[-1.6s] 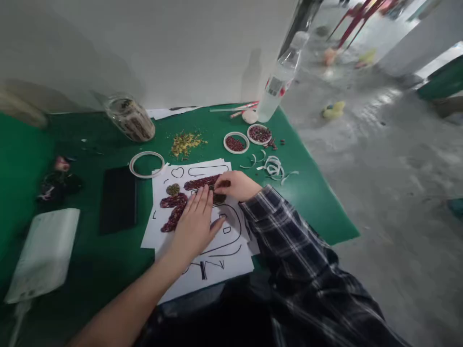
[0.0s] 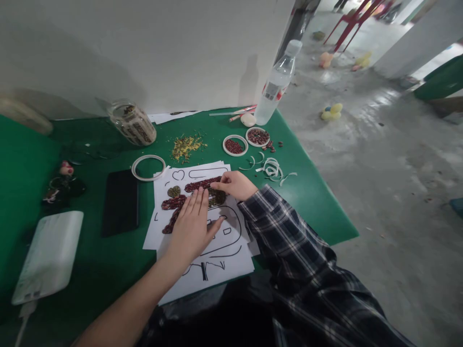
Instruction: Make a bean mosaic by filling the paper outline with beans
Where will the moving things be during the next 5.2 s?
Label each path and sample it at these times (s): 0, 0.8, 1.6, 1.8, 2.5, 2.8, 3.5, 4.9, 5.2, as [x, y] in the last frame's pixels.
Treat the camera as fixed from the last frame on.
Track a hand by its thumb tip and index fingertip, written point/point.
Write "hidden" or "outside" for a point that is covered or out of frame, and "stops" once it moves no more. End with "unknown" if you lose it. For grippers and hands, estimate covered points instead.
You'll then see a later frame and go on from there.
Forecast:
left hand: [222, 218]/[208, 191] [220, 216]/[202, 190] [222, 235]/[229, 228] [219, 236]/[228, 227] [219, 233]/[226, 224] [218, 231]/[225, 225] [215, 218]/[223, 215] [223, 214]/[218, 194] [218, 212]/[211, 195]
right hand: [210, 184]/[222, 189] [207, 193]/[223, 191] [188, 172]/[189, 161] [179, 170]/[179, 151] [172, 156]/[177, 156] [183, 147]/[182, 151] [214, 188]/[212, 189] [219, 188]/[219, 188] [217, 188]/[219, 188]

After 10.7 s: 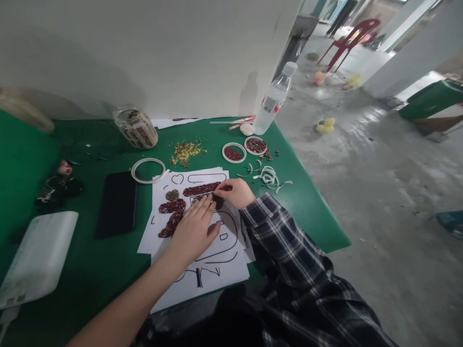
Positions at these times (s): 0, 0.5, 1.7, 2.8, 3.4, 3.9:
left hand: [219, 223]/[216, 203] [223, 224]/[218, 202] [226, 236]/[216, 203] [222, 231]/[217, 202] [218, 228]/[216, 204] [226, 248]/[221, 253]
right hand: [215, 191]/[216, 193] [214, 192]/[215, 193] [216, 188]/[217, 191] [183, 167]/[181, 165] [183, 166]/[182, 165] [191, 170]/[190, 170]

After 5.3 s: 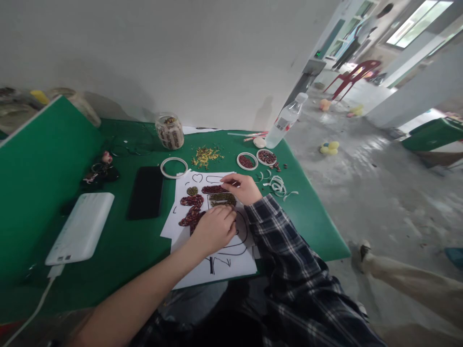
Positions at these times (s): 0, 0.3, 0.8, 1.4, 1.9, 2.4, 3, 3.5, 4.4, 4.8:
thin toothpick: [221, 186] hidden hidden hidden hidden hidden hidden hidden [245, 184] [241, 188]
left hand: [235, 223]/[238, 214] [230, 220]/[221, 198] [234, 223]/[221, 199] [231, 221]/[220, 199] [229, 221]/[221, 199] [229, 222]/[223, 200] [230, 220]/[227, 201] [237, 229]/[237, 228] [235, 224]/[238, 206] [232, 213]/[232, 196]
right hand: [224, 185]/[221, 182] [236, 173]/[233, 170] [227, 166]/[223, 162] [213, 144]/[212, 145] [199, 150]/[195, 156] [194, 168]/[191, 159] [196, 159]/[197, 161] [207, 169]/[206, 171] [249, 185]/[247, 184] [246, 189]/[243, 188]

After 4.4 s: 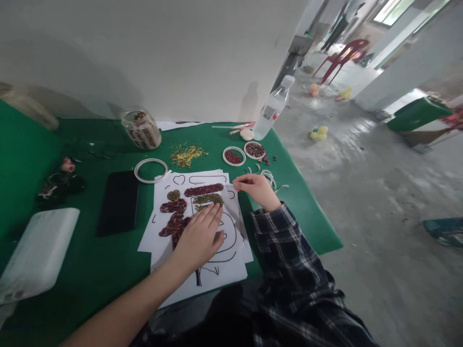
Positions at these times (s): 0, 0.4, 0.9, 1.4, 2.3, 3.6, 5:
thin toothpick: [231, 184] [227, 189] [208, 195] [206, 196] [202, 202] [214, 201] [211, 204]
left hand: [222, 230]/[225, 210] [216, 218]/[217, 199] [198, 203]/[199, 192] [198, 206]/[200, 197] [198, 207]/[201, 200] [224, 236]/[211, 209] [227, 238]/[213, 208]
right hand: [235, 184]/[234, 183] [233, 190]/[229, 189] [220, 199]/[216, 197] [214, 209]/[211, 208] [207, 214]/[202, 215] [222, 201]/[214, 201] [215, 209]/[212, 203]

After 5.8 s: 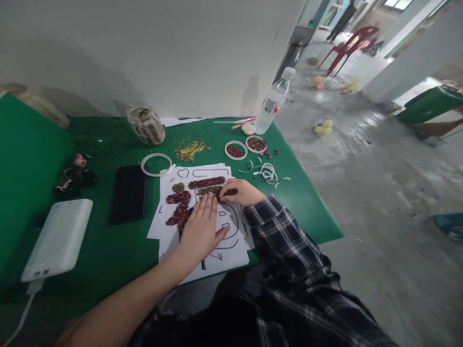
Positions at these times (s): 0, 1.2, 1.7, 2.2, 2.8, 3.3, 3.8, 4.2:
thin toothpick: [218, 198] [225, 190] [226, 189] [223, 193] [220, 198] [225, 190] [217, 202] [218, 202]
left hand: [228, 226]/[216, 199] [223, 223]/[210, 198] [221, 217]/[220, 204] [221, 217]/[220, 202] [220, 218]/[222, 208] [220, 218]/[219, 204] stops
right hand: [221, 199]/[220, 198] [229, 192]/[227, 191] [231, 190]/[228, 191] [229, 195]/[224, 196] [226, 199]/[221, 201] [231, 192]/[226, 192] [222, 203]/[219, 203] [223, 204]/[221, 204]

